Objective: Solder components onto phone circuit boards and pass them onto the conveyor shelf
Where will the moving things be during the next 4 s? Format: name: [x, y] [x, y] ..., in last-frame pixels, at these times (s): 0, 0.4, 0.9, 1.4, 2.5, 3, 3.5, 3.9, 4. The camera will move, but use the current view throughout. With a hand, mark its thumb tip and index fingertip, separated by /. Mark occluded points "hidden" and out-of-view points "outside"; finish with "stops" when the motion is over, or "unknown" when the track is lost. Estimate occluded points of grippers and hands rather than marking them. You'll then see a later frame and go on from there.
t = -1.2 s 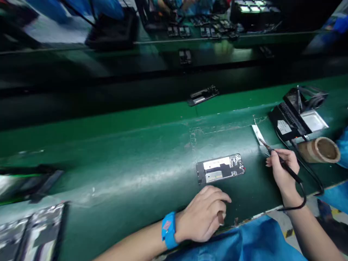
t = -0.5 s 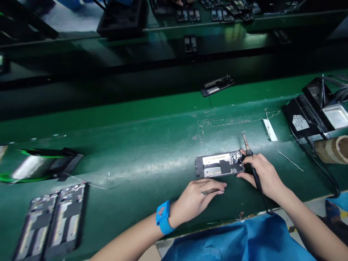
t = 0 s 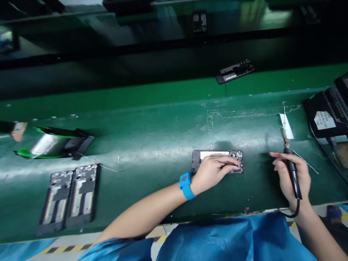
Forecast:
black soldering iron: [291, 167] [300, 165] [260, 181] [268, 175] [275, 176] [287, 189] [283, 193] [287, 189] [287, 188]
right hand: [276, 164]/[282, 158] [284, 162]/[291, 158] [252, 181]/[248, 178] [256, 175]/[254, 169] [264, 176]/[263, 160] [281, 187]/[282, 181] [267, 187]/[271, 183] [277, 185]/[278, 180] [278, 183]/[280, 179]

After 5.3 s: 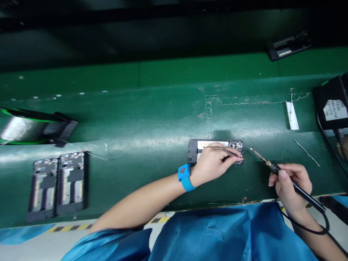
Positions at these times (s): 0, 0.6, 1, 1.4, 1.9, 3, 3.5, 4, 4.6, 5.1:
black soldering iron: [286, 178] [287, 191] [280, 190] [280, 190] [287, 184] [280, 189] [284, 185] [284, 185] [273, 178] [277, 196]
right hand: [278, 173]/[280, 168] [276, 184]/[281, 182] [268, 181]/[273, 181] [268, 182]/[273, 180] [281, 181]/[282, 175] [270, 181]/[275, 182] [275, 179]/[279, 178] [282, 187]/[279, 176] [257, 176]/[261, 170] [271, 190]/[269, 182]

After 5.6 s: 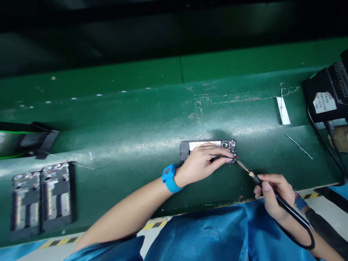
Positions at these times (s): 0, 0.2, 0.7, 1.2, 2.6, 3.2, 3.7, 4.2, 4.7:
black soldering iron: [270, 191] [270, 191] [270, 191] [273, 187] [270, 192] [270, 192] [273, 192] [256, 172] [246, 169]
metal tweezers: [219, 156] [219, 156] [220, 153] [217, 153] [218, 152] [218, 153] [214, 149] [216, 156] [218, 155]
right hand: [262, 183]/[260, 179] [263, 183]/[260, 179] [261, 183]/[258, 179] [271, 184]/[267, 175] [260, 185]/[258, 180] [261, 186]/[259, 181] [269, 186]/[266, 180] [245, 171]/[244, 165] [239, 165]/[235, 159]

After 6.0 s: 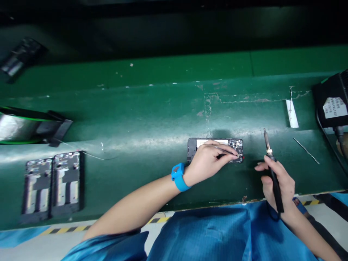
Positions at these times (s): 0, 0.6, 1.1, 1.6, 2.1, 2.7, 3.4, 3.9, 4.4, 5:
black soldering iron: [273, 174] [274, 180] [274, 182] [277, 192] [276, 191] [279, 189] [278, 179] [272, 179] [274, 180] [279, 191]
metal tweezers: [226, 152] [226, 150] [227, 149] [228, 144] [229, 140] [229, 140] [226, 143] [225, 147] [224, 149] [222, 153]
left hand: [235, 156]/[235, 159] [236, 156]/[237, 157] [235, 155]/[235, 156] [237, 153]/[236, 153] [237, 151]/[236, 148] [237, 151]/[236, 148] [236, 152]/[234, 148] [232, 155]/[236, 151] [231, 156]/[235, 151] [230, 157]/[235, 154]
right hand: [262, 177]/[265, 159] [269, 186]/[265, 166] [264, 185]/[272, 171] [270, 186]/[273, 183] [266, 184]/[271, 181] [269, 184]/[273, 181] [269, 183]/[265, 173] [264, 180]/[259, 166] [264, 179]/[266, 163] [269, 186]/[271, 179]

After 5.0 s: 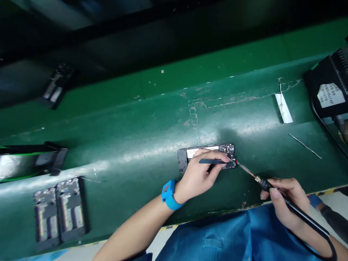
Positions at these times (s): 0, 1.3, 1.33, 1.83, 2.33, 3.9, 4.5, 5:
black soldering iron: [278, 195] [281, 192] [282, 192] [284, 177] [289, 173] hidden [310, 158] [302, 146]
metal tweezers: [213, 162] [211, 159] [211, 159] [141, 144] [136, 165] stops
phone frame with circuit board: [207, 159] [207, 159] [207, 159] [207, 159] [207, 160] [192, 33] stops
phone frame with circuit board: [58, 86] [58, 86] [58, 86] [58, 86] [58, 86] [101, 71] [190, 112] [222, 151]
left hand: [222, 164]/[227, 161] [221, 163]/[227, 160] [221, 164]/[226, 160] [164, 152]/[156, 150] [192, 167]/[181, 150] [111, 73]/[74, 61] [190, 126]/[171, 104] [224, 166]/[218, 145]
right hand: [268, 190]/[269, 183] [272, 190]/[274, 184] [272, 190]/[275, 184] [269, 180]/[267, 171] [275, 170]/[276, 163] unknown

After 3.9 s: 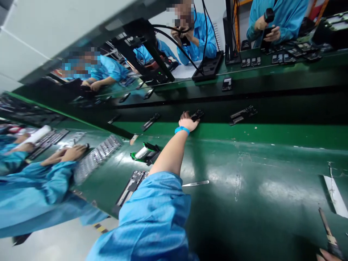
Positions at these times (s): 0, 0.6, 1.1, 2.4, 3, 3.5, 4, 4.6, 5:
black soldering iron: hidden outside outside [282, 228] [286, 230] [293, 240] [295, 243] outside [278, 258]
metal tweezers: [195, 183] [195, 183] [195, 183] [204, 222] [215, 232] [247, 222] [247, 220] [248, 220] [249, 217]
phone frame with circuit board: [195, 117] [240, 161] [257, 209] [240, 211] stops
left hand: [200, 120]/[189, 112] [237, 171]/[229, 151] [255, 226]/[255, 199] [197, 220]/[200, 224] [223, 232]/[230, 235] [258, 232]/[262, 228] [257, 229]/[261, 228] stops

